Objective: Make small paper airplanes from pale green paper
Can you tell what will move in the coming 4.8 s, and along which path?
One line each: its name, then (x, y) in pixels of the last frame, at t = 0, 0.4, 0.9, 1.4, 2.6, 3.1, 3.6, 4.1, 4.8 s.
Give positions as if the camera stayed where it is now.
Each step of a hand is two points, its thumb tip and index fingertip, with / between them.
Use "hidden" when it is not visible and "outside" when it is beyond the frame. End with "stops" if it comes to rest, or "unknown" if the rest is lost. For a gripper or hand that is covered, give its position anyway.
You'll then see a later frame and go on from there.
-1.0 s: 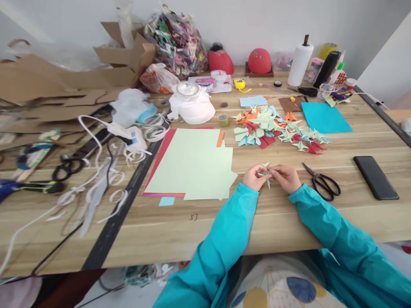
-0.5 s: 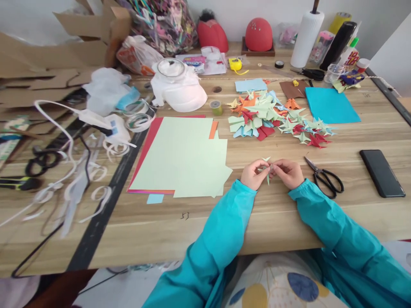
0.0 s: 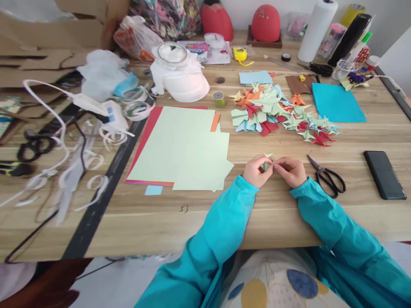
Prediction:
left hand: (273, 167)/(273, 166) (278, 165)/(274, 167) (273, 166)/(274, 169) (274, 166)/(274, 169) (275, 170)/(275, 174) (276, 170)/(275, 176) (276, 170)/(275, 176) (277, 168)/(276, 172) (274, 170)/(274, 172)
right hand: (274, 166)/(273, 167) (275, 165)/(274, 167) (276, 168)/(273, 169) (277, 163)/(277, 171) (275, 169)/(278, 174) (275, 170)/(279, 175) (275, 169)/(278, 177) (277, 168)/(278, 174) (276, 170)/(275, 171)

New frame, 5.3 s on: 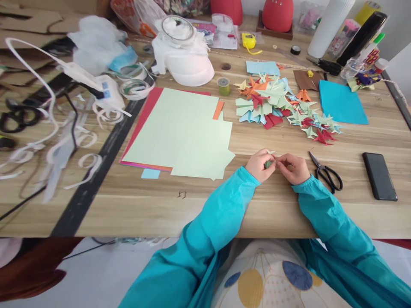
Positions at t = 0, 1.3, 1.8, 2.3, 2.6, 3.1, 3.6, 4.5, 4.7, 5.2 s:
right hand: (277, 163)/(276, 165) (279, 166)/(271, 159) (280, 167)/(272, 160) (281, 167)/(272, 159) (281, 166)/(272, 160) (281, 163)/(273, 160) (277, 161)/(276, 166) (279, 151)/(276, 153) (283, 123)/(284, 121) (265, 111)/(260, 96)

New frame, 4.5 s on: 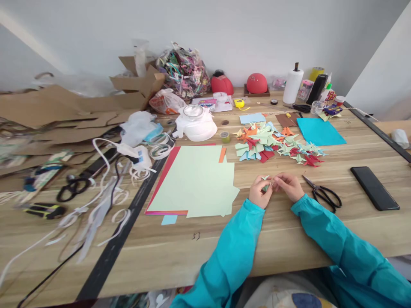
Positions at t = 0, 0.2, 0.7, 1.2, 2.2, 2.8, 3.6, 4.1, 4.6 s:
red paper airplane: (252, 142) (252, 142) (252, 142) (262, 148) (369, 170) (366, 184) stops
red paper airplane: (266, 155) (266, 155) (266, 155) (266, 155) (266, 155) (266, 155) (266, 155) (278, 175) (359, 175)
right hand: (274, 179)/(273, 181) (274, 155)/(274, 153) (258, 150)/(252, 139) (269, 152)/(267, 150) (334, 164)/(372, 175) (271, 164)/(271, 158) (306, 170)/(307, 167) (286, 174)/(285, 173) (336, 170)/(357, 165)

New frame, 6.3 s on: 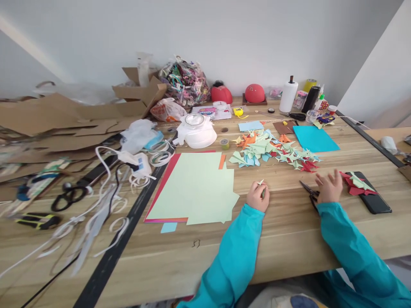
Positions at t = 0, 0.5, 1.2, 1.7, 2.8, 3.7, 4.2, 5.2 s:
pale green paper airplane: (259, 149) (258, 152) (343, 159) (345, 171) stops
right hand: (319, 175)/(336, 169) (258, 157)/(259, 151) (329, 170)/(338, 162) (287, 171)/(286, 166) (268, 187)/(264, 188) (267, 188)/(263, 186) (268, 189)/(263, 188) (269, 189)/(266, 190)

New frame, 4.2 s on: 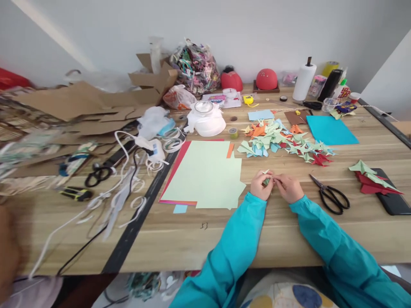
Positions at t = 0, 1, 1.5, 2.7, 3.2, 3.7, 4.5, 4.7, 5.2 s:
right hand: (276, 180)/(271, 179) (277, 181)/(274, 182) (277, 182)/(275, 184) (275, 180)/(273, 179) (275, 180)/(272, 180) (276, 180)/(272, 179) (278, 179)/(278, 182) (282, 176)/(280, 176) (280, 177)/(280, 182)

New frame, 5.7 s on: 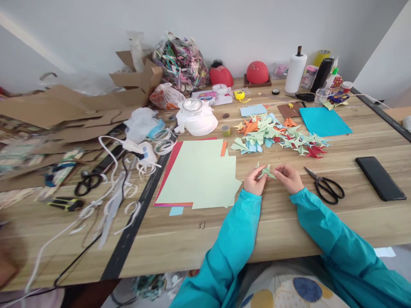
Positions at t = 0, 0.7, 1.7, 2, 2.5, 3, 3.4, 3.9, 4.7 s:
small pale green origami star: (266, 172) (273, 173) (274, 180) (275, 180) (267, 174) (265, 173) (268, 174) (266, 173) (265, 171)
left hand: (268, 174)/(267, 167) (262, 172)/(263, 163) (279, 185)/(283, 180) (279, 187)/(284, 181) (271, 177)/(271, 171) (273, 178)/(271, 174) (275, 178)/(271, 177) (273, 176)/(272, 176) (271, 177)/(273, 177)

